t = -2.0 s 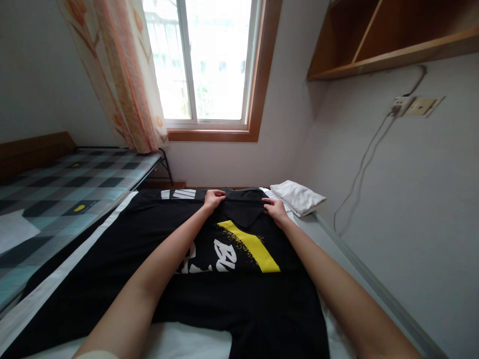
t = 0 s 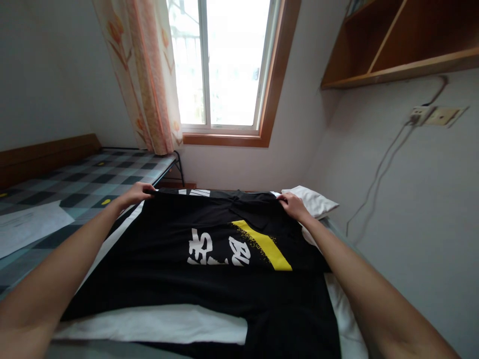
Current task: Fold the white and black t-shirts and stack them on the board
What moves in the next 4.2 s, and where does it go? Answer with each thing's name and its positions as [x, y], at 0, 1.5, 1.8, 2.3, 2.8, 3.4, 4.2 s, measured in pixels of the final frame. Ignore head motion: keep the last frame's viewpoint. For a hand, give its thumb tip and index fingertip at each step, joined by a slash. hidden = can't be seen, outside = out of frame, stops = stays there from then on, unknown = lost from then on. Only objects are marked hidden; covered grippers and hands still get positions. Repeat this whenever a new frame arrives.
black t-shirt with yellow and white print: [225, 234] [219, 239] [218, 238] [218, 239] [217, 240] [221, 240] [217, 241]
left hand: [157, 197]/[155, 194] [152, 225]/[155, 219] [156, 222]/[158, 224] [156, 220]/[157, 221] [155, 217]/[157, 217] [206, 241]/[208, 225] [206, 241]/[207, 224]
right hand: [280, 200]/[276, 200] [252, 235]/[250, 229] [235, 232]/[235, 220] [236, 232]/[235, 221] [235, 232]/[236, 220] [245, 236]/[246, 221] [220, 229]/[226, 216]

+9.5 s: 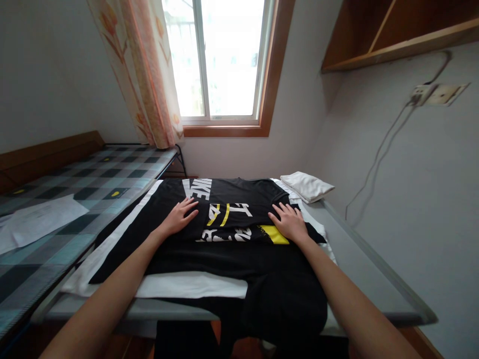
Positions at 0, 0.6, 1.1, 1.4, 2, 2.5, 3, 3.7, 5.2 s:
left hand: [199, 211]/[200, 202] [212, 223]/[213, 208] [211, 222]/[212, 207] [211, 222]/[212, 208] [211, 222]/[212, 208] [206, 218]/[208, 217] [213, 216]/[213, 219] [198, 218]/[199, 205] [219, 219]/[218, 205]
right hand: [270, 213]/[273, 205] [269, 213]/[273, 204] [214, 214]/[219, 203] [211, 219]/[217, 206] [270, 214]/[274, 204] [271, 216]/[275, 206] [271, 216]/[275, 207] [271, 216]/[275, 207] [291, 207]/[295, 205]

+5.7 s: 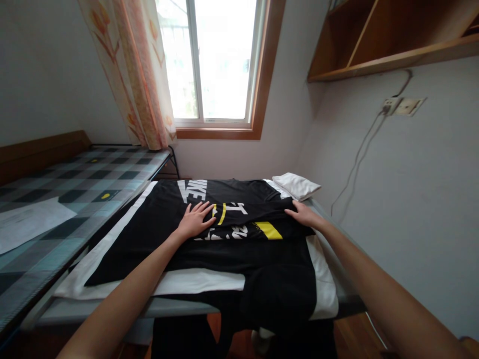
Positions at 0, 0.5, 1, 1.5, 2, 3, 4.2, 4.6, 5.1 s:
black t-shirt with yellow and white print: [222, 220] [225, 221] [216, 225] [218, 226] [220, 224] [224, 223] [214, 223] [229, 217] [240, 218]
left hand: [215, 219]/[215, 206] [222, 229]/[229, 218] [212, 214]/[214, 215] [218, 223]/[218, 216] [218, 220]/[219, 208] [221, 224]/[224, 211] [186, 210]/[177, 214] [198, 211]/[194, 207] [210, 210]/[211, 210]

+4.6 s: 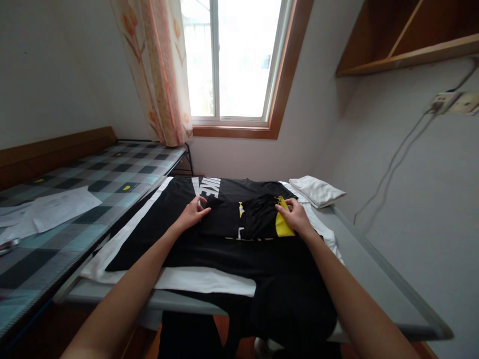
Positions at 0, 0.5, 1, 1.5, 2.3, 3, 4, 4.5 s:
black t-shirt with yellow and white print: [242, 218] [254, 220] [232, 218] [231, 219] [237, 214] [264, 208] [287, 200] [302, 194]
left hand: [211, 209]/[207, 205] [223, 210]/[224, 210] [226, 217]/[223, 199] [226, 217]/[228, 203] [225, 213]/[226, 204] [233, 228]/[239, 210] [250, 232]/[254, 221] [250, 232]/[254, 222]
right hand: [275, 207]/[281, 207] [281, 199]/[286, 198] [235, 216]/[236, 206] [231, 227]/[231, 211] [246, 220]/[251, 209] [271, 208]/[285, 191] [297, 202]/[293, 192] unknown

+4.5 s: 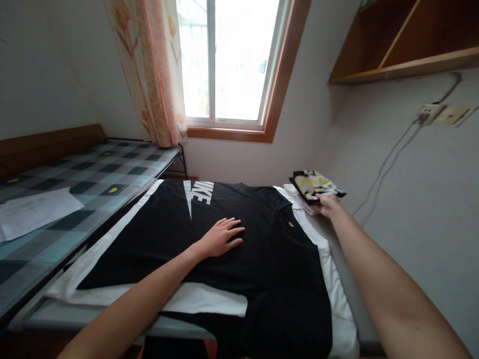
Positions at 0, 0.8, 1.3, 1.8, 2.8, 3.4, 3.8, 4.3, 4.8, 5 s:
black t-shirt with yellow and white print: [296, 201] [316, 192] stops
black Nike t-shirt: [228, 244] [228, 244] [228, 244] [228, 244] [228, 244] [220, 249] [217, 263] [217, 269] [218, 242] [219, 241]

